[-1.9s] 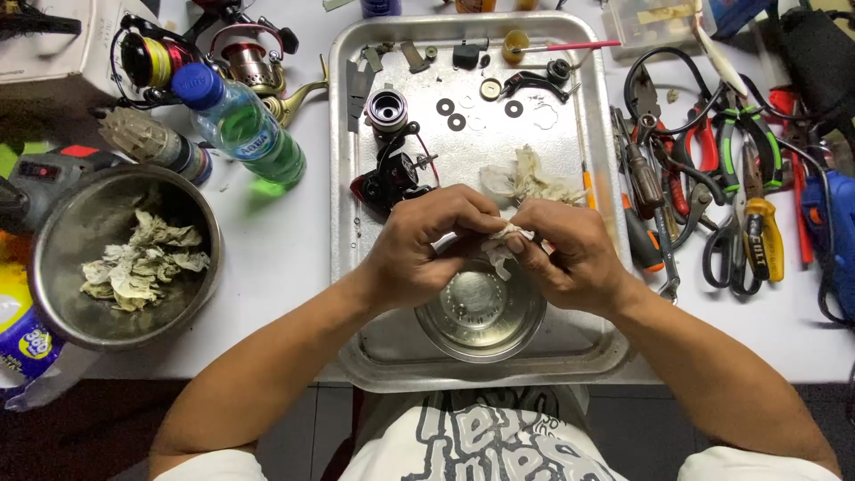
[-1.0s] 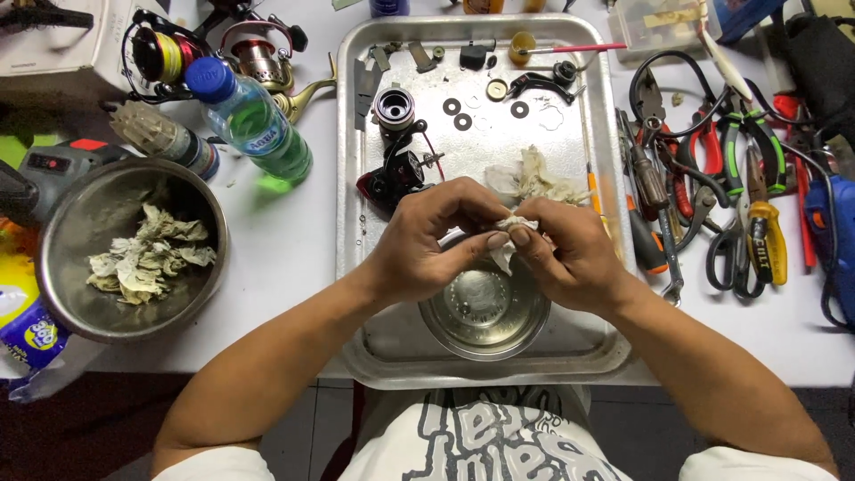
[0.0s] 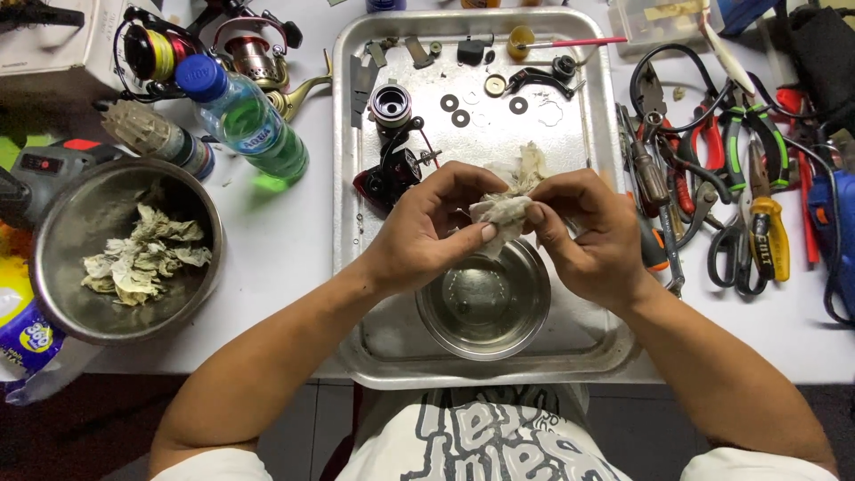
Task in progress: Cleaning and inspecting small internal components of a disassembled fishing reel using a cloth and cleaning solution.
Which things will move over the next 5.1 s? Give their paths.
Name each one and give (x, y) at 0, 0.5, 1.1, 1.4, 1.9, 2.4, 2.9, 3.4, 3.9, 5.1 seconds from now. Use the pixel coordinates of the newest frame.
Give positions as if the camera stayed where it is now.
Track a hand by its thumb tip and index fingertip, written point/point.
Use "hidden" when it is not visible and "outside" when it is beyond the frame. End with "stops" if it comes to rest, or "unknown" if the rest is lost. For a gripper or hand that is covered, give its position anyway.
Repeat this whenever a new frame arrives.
crumpled white tissue: (501, 219) (505, 195) (497, 190) (499, 194) (500, 191) (573, 185) (493, 245) (495, 256) (525, 266) (528, 245)
small silver ball bearing: hidden hidden hidden hidden hidden (444, 205) (465, 217) (489, 230) (516, 245) (507, 224)
left hand: (499, 231)/(503, 184) (495, 214)/(490, 209) (479, 192)/(477, 196) (488, 206)/(480, 202) (465, 169)/(466, 180) (443, 183)/(455, 138) (429, 192)/(494, 144) (443, 247)/(486, 134) (507, 247)/(520, 247) (498, 222)/(506, 208)
right hand: (532, 202)/(530, 198) (515, 224)/(534, 169) (540, 201)/(528, 192) (515, 219)/(523, 197) (529, 202)/(539, 192) (582, 187)/(575, 173) (493, 244)/(488, 217) (492, 242)/(487, 230) (522, 283)/(529, 242) (528, 244)/(506, 227)

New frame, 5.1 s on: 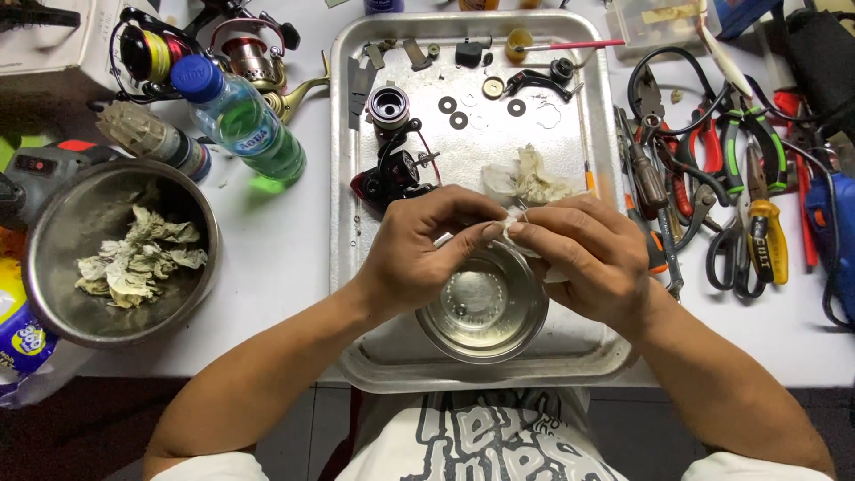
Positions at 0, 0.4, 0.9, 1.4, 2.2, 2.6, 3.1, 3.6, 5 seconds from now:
crumpled white tissue: (528, 247) (535, 243) (527, 257) (521, 255) (521, 240) (536, 249) (530, 244) (599, 182) (558, 220)
small silver ball bearing: (506, 226) hidden hidden hidden (506, 223) (513, 231) (494, 227) (468, 183) (493, 214)
left hand: (497, 224)/(505, 209) (507, 241)/(513, 228) (501, 239)/(516, 230) (500, 236)/(513, 233) (493, 231)/(506, 206) (497, 241)/(510, 220) (492, 229)/(486, 215) (466, 195)/(457, 180) (489, 235)/(493, 219)
right hand: (527, 247)/(505, 229) (520, 227)/(514, 216) (505, 233)/(490, 223) (504, 235)/(491, 219) (513, 235)/(511, 231) (522, 228)/(516, 227) (526, 235)/(511, 222) (589, 169)/(598, 159) (551, 225)/(545, 195)

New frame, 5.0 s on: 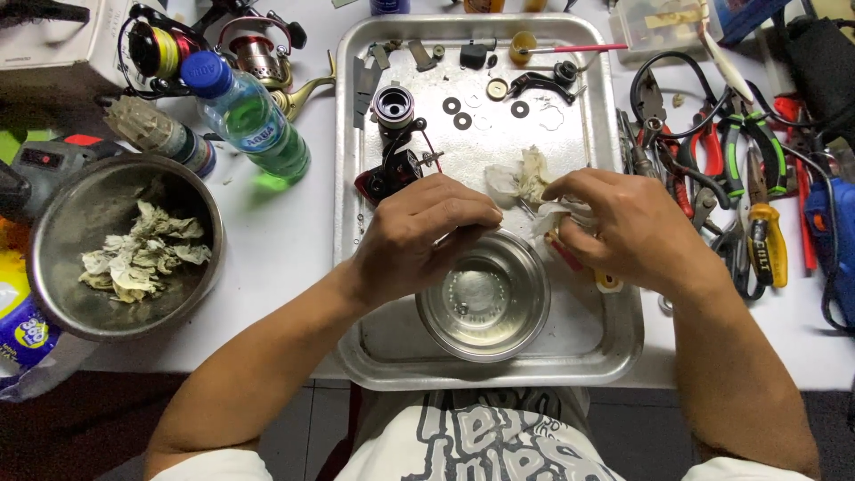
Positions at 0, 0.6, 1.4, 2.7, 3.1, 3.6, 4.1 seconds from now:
crumpled white tissue: (561, 220) (560, 250) (539, 223) stops
small silver ball bearing: (498, 212) (423, 133) (471, 188) (502, 243) (478, 238) stops
left hand: (494, 233)/(498, 217) (416, 142)/(397, 113) (470, 195)/(460, 185) (502, 252)/(500, 163) (479, 234)/(482, 157) (463, 231)/(468, 158) (468, 237)/(474, 160)
right hand: (554, 225)/(548, 195) (553, 248)/(554, 233) (561, 227)/(557, 197) (518, 263)/(518, 246) (506, 281)/(503, 240) (538, 271)/(525, 233) (519, 273)/(496, 222)

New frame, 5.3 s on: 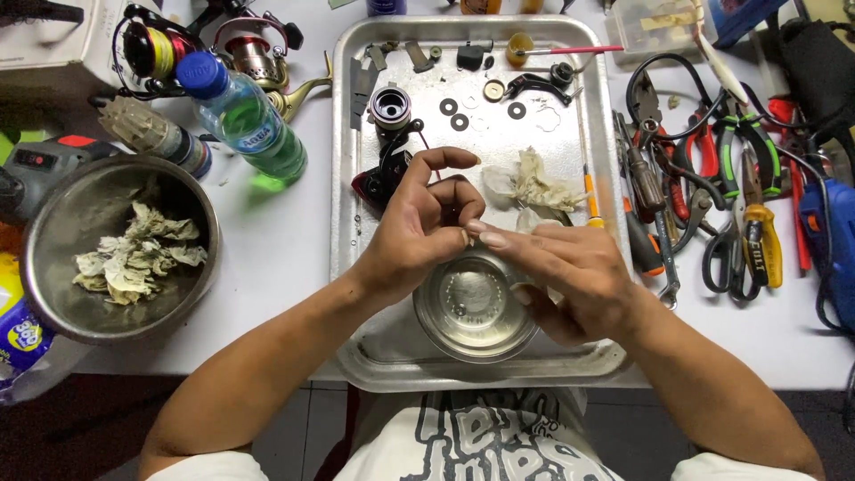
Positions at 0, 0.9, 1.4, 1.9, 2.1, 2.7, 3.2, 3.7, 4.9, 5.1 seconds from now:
right hand: (524, 290)/(492, 243) (525, 272)/(494, 219) (547, 289)/(512, 229) (537, 307)/(492, 245) (519, 314)/(479, 241) (530, 322)/(486, 242) (524, 333)/(481, 237) (530, 331)/(480, 240) (543, 326)/(494, 231) (556, 324)/(497, 236)

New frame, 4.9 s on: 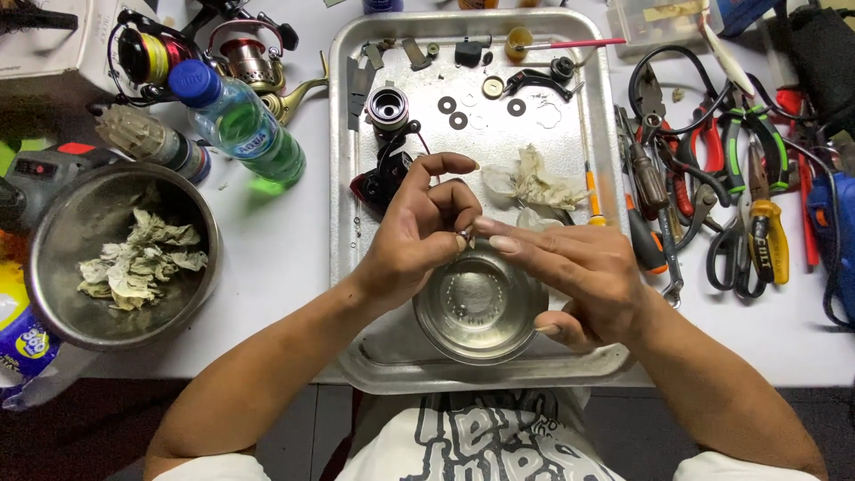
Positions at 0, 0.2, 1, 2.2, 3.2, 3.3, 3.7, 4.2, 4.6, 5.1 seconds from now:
small silver ball bearing: (468, 237) (468, 235) (467, 233) (466, 234) (475, 218) (495, 231) (480, 215) (442, 77) (431, 83) (417, 89)
left hand: (463, 246)/(470, 166) (459, 247)/(469, 166) (460, 247)/(469, 163) (454, 241)/(467, 168) (471, 224)/(459, 147) (491, 235)/(480, 162) (478, 219)/(460, 151) (392, 142)/(360, 100) (396, 142)/(380, 128) (421, 169)/(402, 165)
right hand: (540, 334)/(490, 236) (553, 332)/(494, 241) (550, 336)/(489, 238) (546, 336)/(499, 249) (525, 222)/(520, 192) (515, 223)/(510, 205) (496, 217)/(490, 207) (445, 80)/(450, 75) (438, 74)/(433, 67) (499, 232)/(482, 215)

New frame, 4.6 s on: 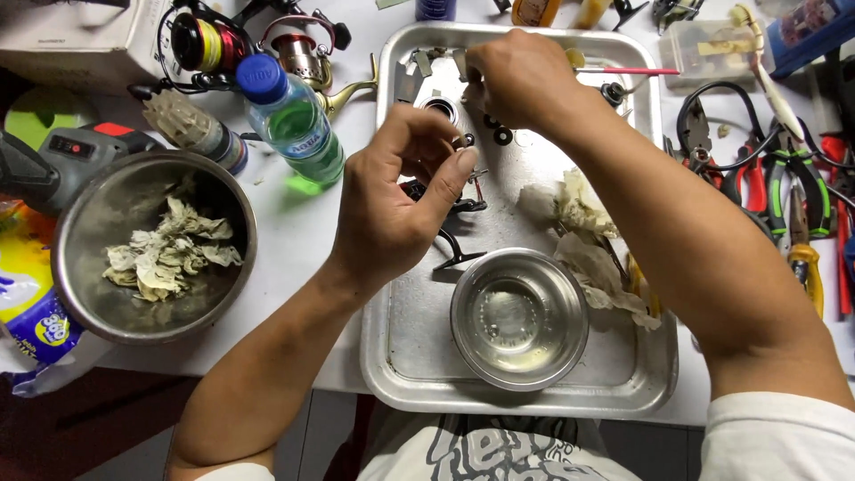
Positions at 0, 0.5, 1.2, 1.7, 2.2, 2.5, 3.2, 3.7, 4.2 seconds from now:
small brass-toned bearing: hidden hidden hidden (544, 276) (527, 274) (527, 271) (526, 278) stops
left hand: (469, 159)/(452, 142) (491, 188)/(470, 182) (519, 236)/(507, 220) (549, 291)/(554, 247) (535, 277)/(536, 216) (519, 274)/(529, 217) (538, 284)/(542, 231) (521, 284)/(536, 220) (517, 283)/(536, 219)
right hand: (486, 87)/(480, 78) (542, 254)/(524, 234) (503, 333)/(509, 319) (548, 280)/(550, 278) (588, 314)/(566, 277) (595, 313)/(572, 282) (604, 341)/(563, 295) (595, 333)/(556, 281) (600, 341)/(557, 282)

